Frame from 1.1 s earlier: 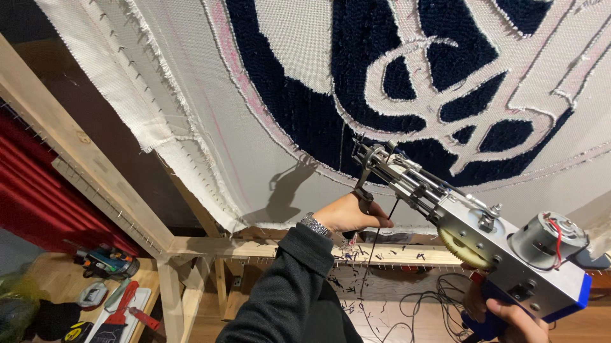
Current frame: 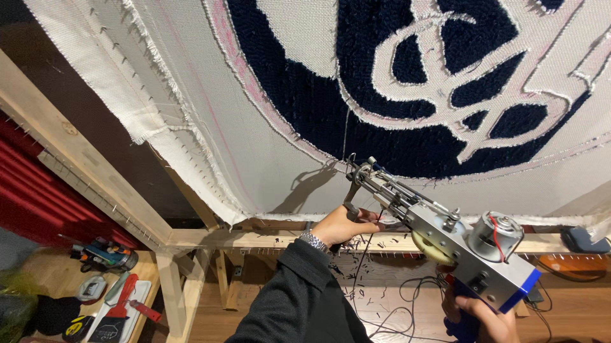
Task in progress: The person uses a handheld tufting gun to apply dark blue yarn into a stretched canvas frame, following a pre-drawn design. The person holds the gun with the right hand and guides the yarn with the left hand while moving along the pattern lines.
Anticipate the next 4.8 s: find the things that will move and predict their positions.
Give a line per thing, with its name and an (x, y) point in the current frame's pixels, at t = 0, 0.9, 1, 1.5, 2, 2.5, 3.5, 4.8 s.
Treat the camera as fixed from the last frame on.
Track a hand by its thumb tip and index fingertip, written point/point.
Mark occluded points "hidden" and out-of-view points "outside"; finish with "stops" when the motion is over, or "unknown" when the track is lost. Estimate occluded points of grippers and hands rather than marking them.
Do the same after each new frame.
silver and blue tufting gun: (453, 243) (438, 234) (435, 229) (409, 222) (424, 218) (433, 219) (431, 215) (444, 199)
dark blue yarn strand: (368, 244) (363, 241) (362, 238) (358, 229) (359, 225) hidden hidden hidden
left hand: (382, 231)/(380, 226) (372, 224)/(372, 220) (370, 218)/(369, 217) (338, 198)/(327, 209) (333, 198)/(325, 212) (335, 199)/(328, 212) (333, 194)/(328, 206) (331, 176)/(321, 188)
right hand: (458, 303)/(449, 291) (445, 289)/(432, 274) (440, 286)/(431, 277) (415, 278)/(423, 257) (423, 267)/(423, 268) (431, 269)/(428, 266) (431, 267)/(435, 270) (443, 251)/(437, 235)

